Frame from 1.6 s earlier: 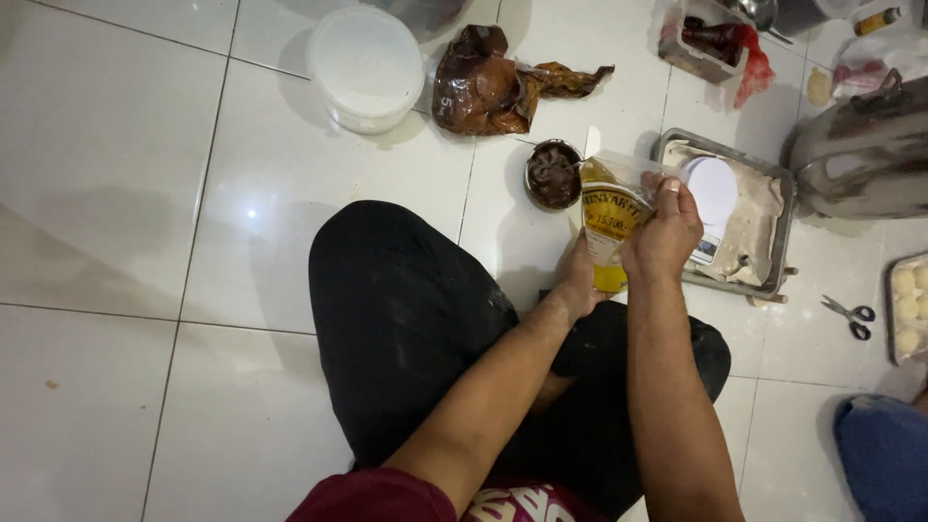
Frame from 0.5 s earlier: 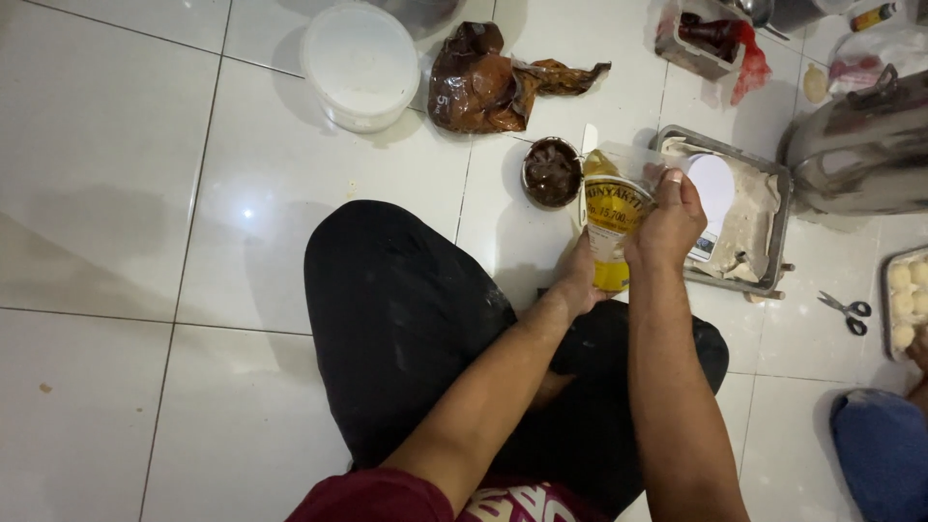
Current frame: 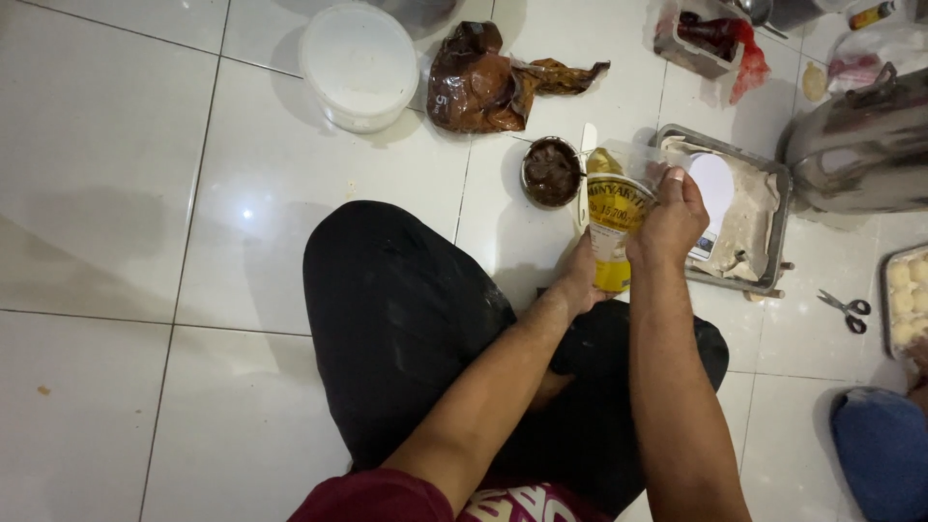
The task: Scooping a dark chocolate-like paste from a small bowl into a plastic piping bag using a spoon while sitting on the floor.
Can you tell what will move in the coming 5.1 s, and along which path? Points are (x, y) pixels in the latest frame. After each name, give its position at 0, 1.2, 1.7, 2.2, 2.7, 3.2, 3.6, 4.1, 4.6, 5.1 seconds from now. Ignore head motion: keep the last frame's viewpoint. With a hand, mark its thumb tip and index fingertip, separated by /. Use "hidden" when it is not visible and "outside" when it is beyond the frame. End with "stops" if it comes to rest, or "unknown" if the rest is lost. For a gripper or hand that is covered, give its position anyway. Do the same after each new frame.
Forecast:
yellow cooking oil pouch: (615, 215) (617, 215) (610, 215) (609, 216) (611, 216) (620, 215) (634, 209) (710, 195) (758, 92) outside
left hand: (589, 216)/(614, 239) (592, 221)/(613, 244) (589, 221)/(611, 242) (586, 224)/(608, 244) (590, 222)/(609, 243) (585, 222)/(604, 244) (567, 214)/(577, 218) (559, 232)/(564, 222) (514, 66)/(537, 68) (486, 20)/(508, 36)
right hand: (683, 171)/(675, 166) (682, 172)/(672, 167) (669, 169)/(661, 163) (667, 170)/(658, 164) (665, 173)/(653, 167) (676, 183)/(664, 175) (694, 203)/(683, 198) (788, 210)/(777, 196) (830, 101)/(818, 94) (749, 36)/(742, 31)

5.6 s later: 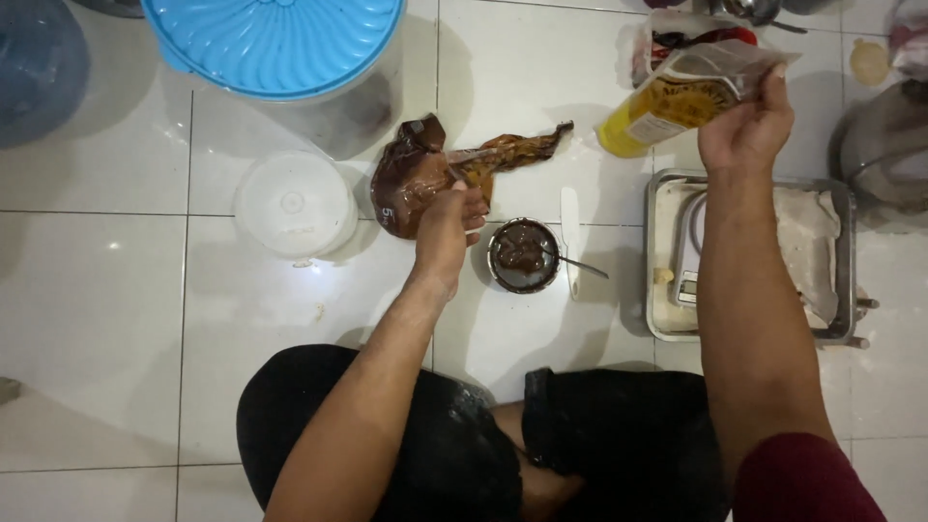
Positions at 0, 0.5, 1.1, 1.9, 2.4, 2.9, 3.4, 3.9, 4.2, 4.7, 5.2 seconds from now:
yellow cooking oil pouch: (676, 101) (687, 126) (814, 297) stops
small bowl of chocolate paste: (522, 255) (522, 255) (536, 279) (540, 275) stops
metal spoon: (571, 262) (571, 262) (555, 274) (563, 275) (574, 282) (568, 274) (569, 275) (587, 277) (569, 274) (570, 279) (565, 273)
left hand: (457, 190)/(482, 194) (486, 251)/(481, 229) (533, 316)/(511, 218) (533, 305)/(513, 213) stops
right hand: (780, 72)/(760, 51) (768, 121)/(783, 91) (558, 279)/(548, 269) (579, 273)/(560, 272) (576, 274)/(564, 271) (581, 267)/(568, 272) (588, 265)/(568, 269) (598, 270)/(582, 270) (569, 271)/(560, 270) (570, 274)/(567, 269) (572, 267)/(561, 270)

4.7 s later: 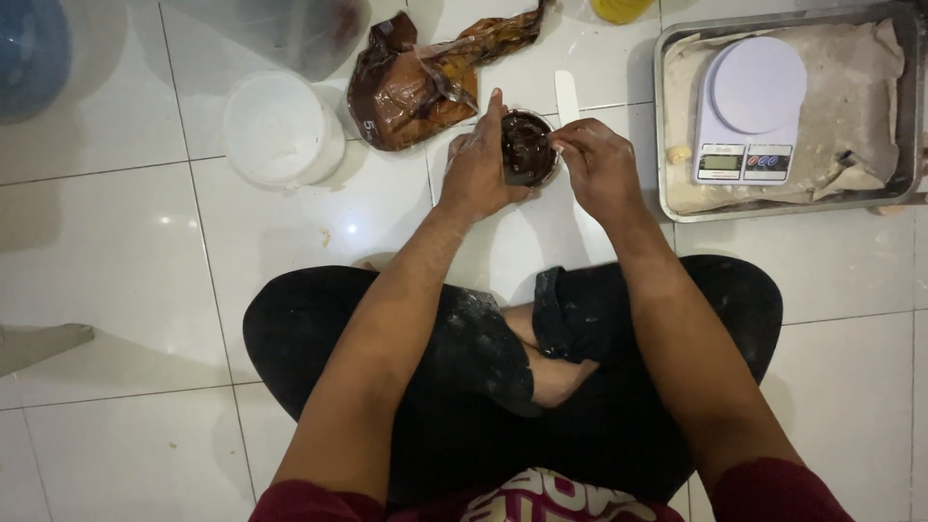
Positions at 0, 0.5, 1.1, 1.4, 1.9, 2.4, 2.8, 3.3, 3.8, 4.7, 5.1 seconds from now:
right hand: (559, 146)/(554, 140) (567, 142)/(557, 148) (553, 143)/(548, 138) (561, 144)/(558, 145) (562, 142)/(555, 140) (550, 148)/(547, 148) (560, 141)/(556, 142) (550, 145)/(545, 139) (552, 156)/(552, 153) (547, 150)/(549, 160) (548, 145)/(544, 141)

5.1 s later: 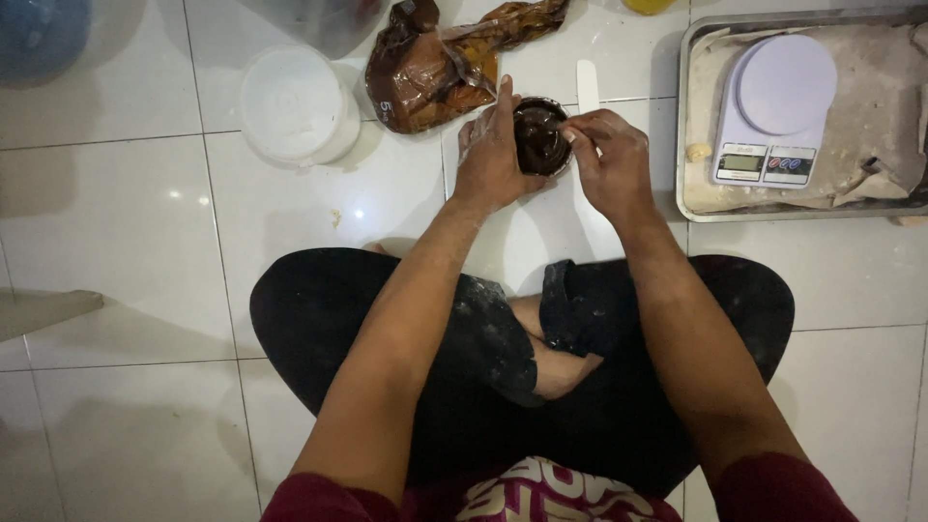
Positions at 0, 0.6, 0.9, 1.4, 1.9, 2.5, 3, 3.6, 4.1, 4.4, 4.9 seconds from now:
metal spoon: (560, 128) (568, 136) (559, 125) (566, 138) (566, 141) (545, 143) (569, 137) (555, 126) (572, 141) (564, 138) (567, 134)
right hand: (569, 133)/(565, 129) (575, 139)/(572, 150) (568, 133)/(566, 129) (578, 143)/(569, 144) (569, 146)/(567, 146) (554, 149)/(551, 146) (578, 136)/(578, 152) (569, 133)/(561, 126) (579, 143)/(579, 145) (576, 139)/(569, 147) (578, 137)/(574, 133)

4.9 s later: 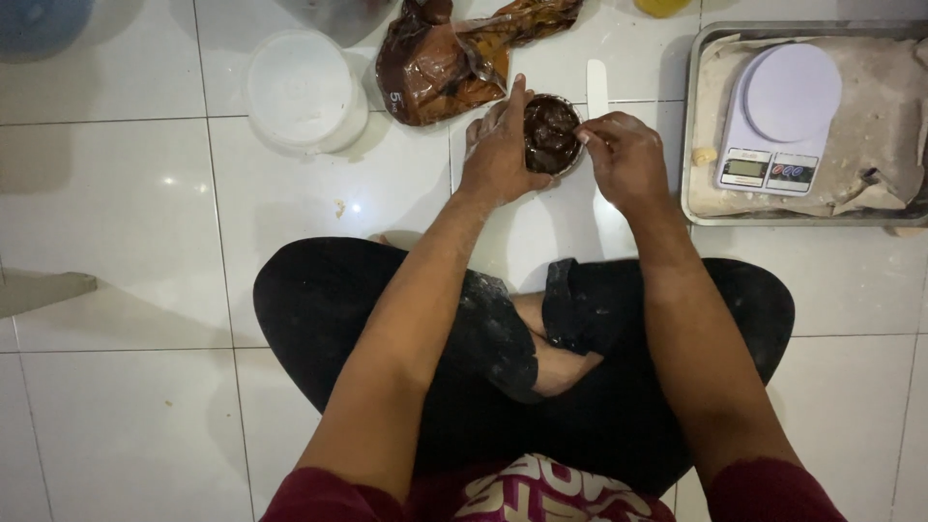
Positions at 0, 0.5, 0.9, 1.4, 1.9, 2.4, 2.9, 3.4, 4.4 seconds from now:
right hand: (586, 136)/(582, 131) (584, 136)/(581, 129) (594, 132)/(595, 134) (586, 128)/(585, 135) (602, 112)/(594, 118) (567, 133)/(567, 141) (577, 127)/(576, 130) (582, 132)/(576, 129) (601, 129)/(591, 132)

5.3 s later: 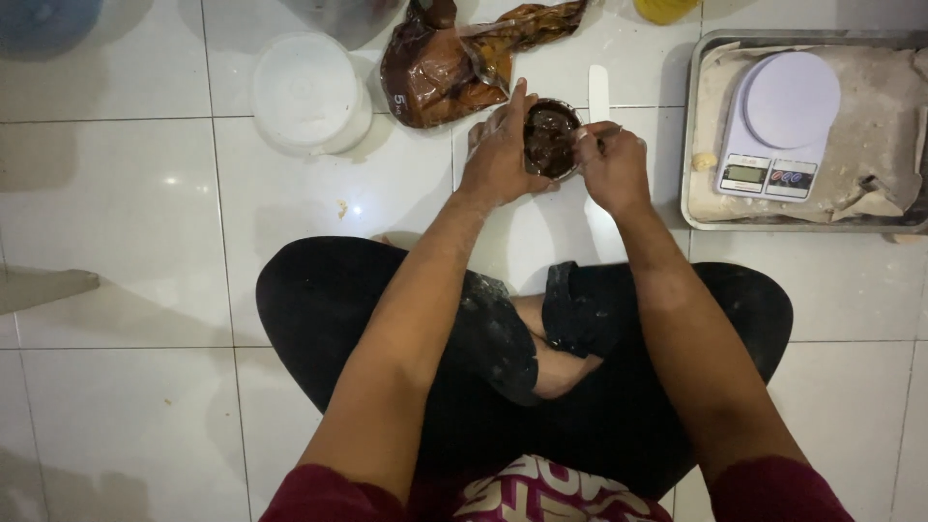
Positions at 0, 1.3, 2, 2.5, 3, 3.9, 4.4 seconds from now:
metal spoon: (576, 135) (574, 134) (586, 136) (578, 134) (571, 143) (571, 159) (565, 167)
left hand: (551, 193)/(522, 83) (555, 191)/(519, 87) (549, 195)/(522, 84) (552, 192)/(523, 81) (516, 194)/(524, 68) (570, 184)/(500, 91) (559, 178)/(507, 88)
right hand: (586, 137)/(577, 143) (581, 135)/(578, 140) (604, 131)/(592, 133) (590, 134)/(578, 135) (573, 146)/(567, 141) (586, 175)/(585, 175) (575, 172)/(578, 174)

